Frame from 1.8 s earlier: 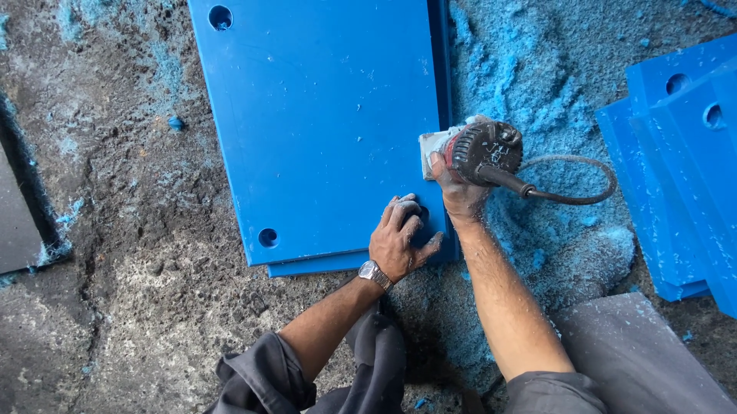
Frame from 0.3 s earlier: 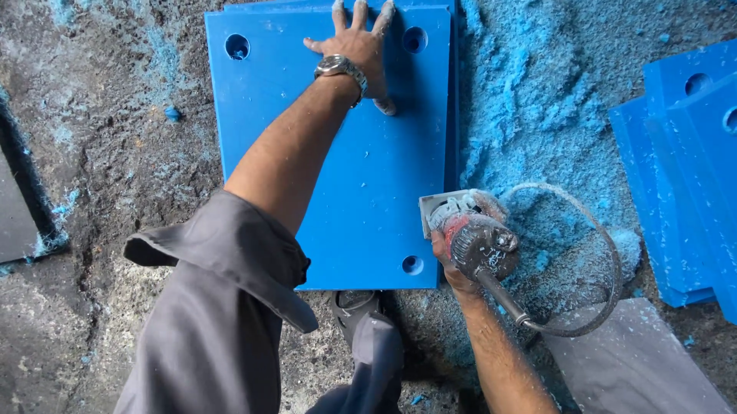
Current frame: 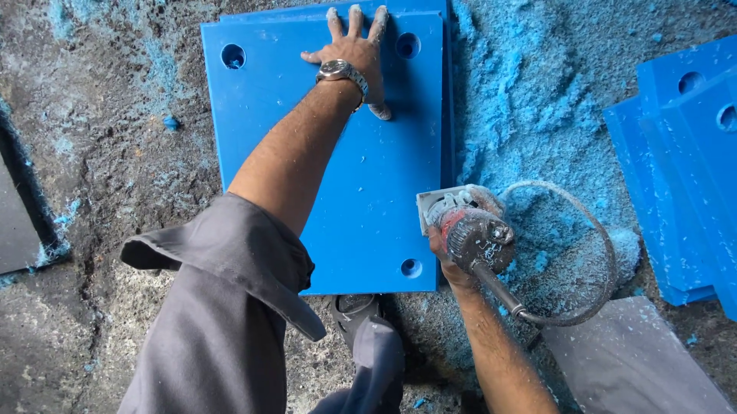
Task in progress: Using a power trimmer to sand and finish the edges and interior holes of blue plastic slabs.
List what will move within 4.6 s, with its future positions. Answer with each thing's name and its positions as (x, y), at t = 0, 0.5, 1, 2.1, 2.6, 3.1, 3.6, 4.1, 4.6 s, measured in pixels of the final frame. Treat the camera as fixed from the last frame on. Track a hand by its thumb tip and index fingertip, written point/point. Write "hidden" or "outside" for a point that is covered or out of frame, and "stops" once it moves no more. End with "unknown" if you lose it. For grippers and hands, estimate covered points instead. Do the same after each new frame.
red and black corded power trimmer: (470, 230) (473, 229) (473, 224) (466, 204) (467, 193) (471, 182) (478, 171) (481, 161) (481, 150)
right hand: (426, 235)/(472, 205) (429, 230)/(469, 205) (434, 224)/(448, 211) (435, 199)/(429, 196) (439, 189)/(433, 184) (430, 183)/(431, 176) (436, 177)/(471, 149) (437, 166)/(466, 141) (437, 157)/(469, 130)

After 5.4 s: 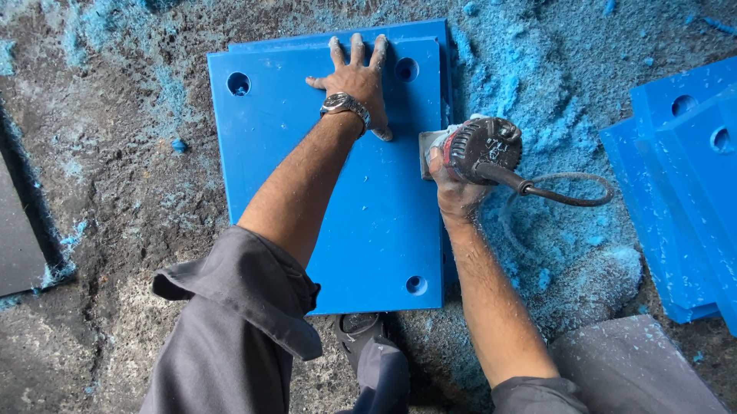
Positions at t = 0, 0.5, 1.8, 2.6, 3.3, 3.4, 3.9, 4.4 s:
red and black corded power trimmer: (477, 151) (479, 140) (484, 113) (491, 116) (489, 105) (492, 99) (485, 87) (467, 97)
blue plastic slab with corner holes: (330, 175) (332, 175) (336, 176) (338, 179) (337, 177) (337, 172) (337, 175) (337, 198)
left hand: (390, 134)/(382, 37) (390, 134)/(384, 37) (394, 132)/(386, 35) (394, 137)/(388, 39) (383, 121)/(389, 35) (393, 128)/(392, 31) (396, 131)/(387, 28) (392, 148)/(382, 50)
right hand: (435, 156)/(461, 133) (435, 147)/(463, 123) (441, 120)/(472, 98) (444, 125)/(479, 97) (445, 113)/(484, 86) (445, 109)/(485, 83) (439, 102)/(475, 76) (429, 107)/(464, 77)

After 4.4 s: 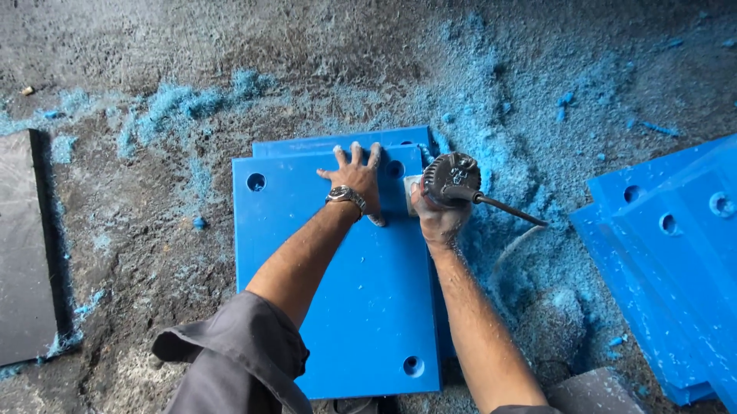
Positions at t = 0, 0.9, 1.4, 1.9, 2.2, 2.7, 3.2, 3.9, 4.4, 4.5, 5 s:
red and black corded power trimmer: (447, 182) (446, 171) (446, 161) (447, 150) (446, 144) (448, 133) (450, 123) (449, 111) (445, 100) (435, 99) (457, 114)
right hand: (415, 190)/(443, 166) (415, 179)/(440, 159) (413, 171)/(437, 153) (414, 159)/(439, 141) (413, 154)/(437, 136) (414, 146)/(444, 127) (416, 136)/(445, 116) (415, 126)/(451, 103) (412, 116)/(445, 93) (404, 113)/(432, 90) (422, 128)/(452, 106)

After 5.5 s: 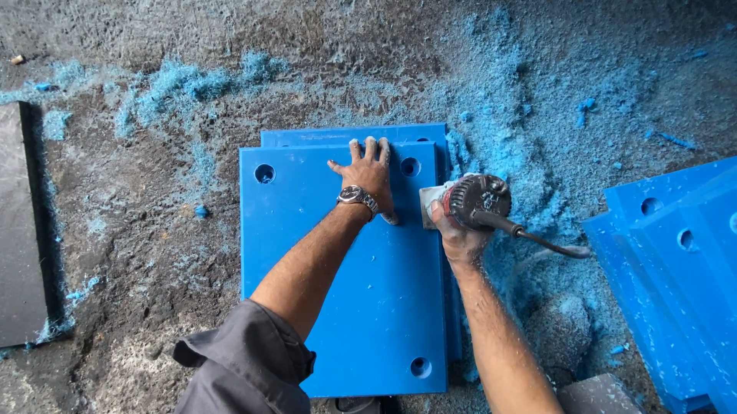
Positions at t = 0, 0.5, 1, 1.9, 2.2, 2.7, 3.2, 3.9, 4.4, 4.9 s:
red and black corded power trimmer: (472, 202) (466, 120) (492, 218) outside outside hidden hidden hidden outside outside
blue plastic slab with corner holes: (342, 265) (344, 264) (330, 265) (340, 287) (346, 341) stops
left hand: (394, 218)/(383, 139) (398, 218)/(384, 137) (386, 308)/(376, 252) (309, 409)/(258, 357) outside/(351, 411) outside outside outside outside outside
right hand: (435, 209)/(463, 185) (433, 130)/(463, 110) (465, 189)/(499, 163) outside outside outside outside outside outside outside

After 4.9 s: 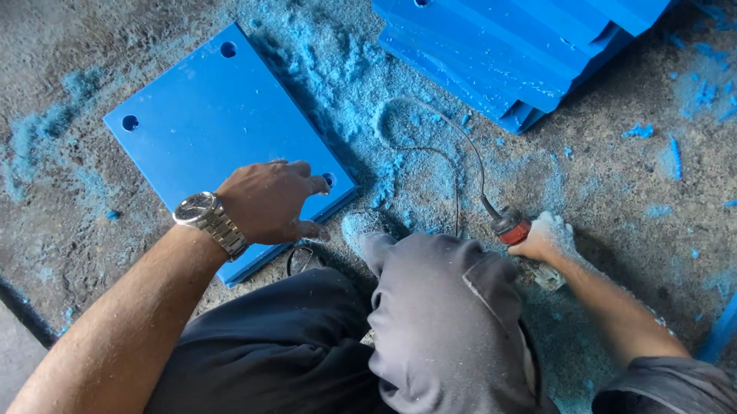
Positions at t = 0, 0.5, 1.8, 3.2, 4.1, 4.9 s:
red and black corded power trimmer: (521, 239) (511, 224) (510, 253) stops
blue plastic slab with corner holes: hidden outside outside outside (269, 140) (228, 210)
left hand: (317, 239)/(323, 189) (321, 257)/(332, 203) (358, 227)/(355, 173) (363, 5)/(374, 32) (101, 179)/(147, 198) (159, 282)/(164, 296)
right hand: (509, 255)/(542, 225) (498, 239)/(522, 214) outside outside (425, 181)/(440, 182) (356, 205)/(382, 201)

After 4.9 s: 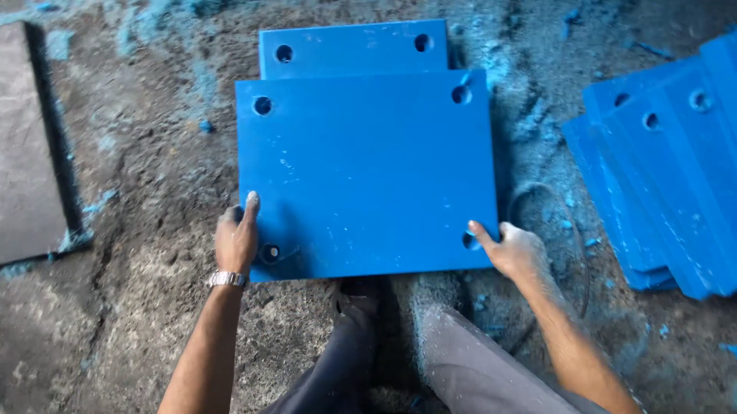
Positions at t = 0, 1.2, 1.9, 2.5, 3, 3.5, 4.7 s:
blue plastic slab with corner holes: (366, 175) (378, 149) (378, 149) (378, 149) (378, 149) (383, 108) (385, 122)
left hand: (252, 201)/(242, 214) (374, 232)/(368, 205) (390, 245)/(375, 223) (365, 249)/(352, 231) (363, 237)/(348, 218) (399, 227)/(411, 176) (273, 226)/(267, 233)
right hand: (472, 232)/(494, 240) (408, 252)/(410, 245) (423, 235)/(428, 231) (465, 244)/(466, 245) (485, 208)/(491, 198) (483, 167)/(486, 170) (447, 194)/(459, 194)

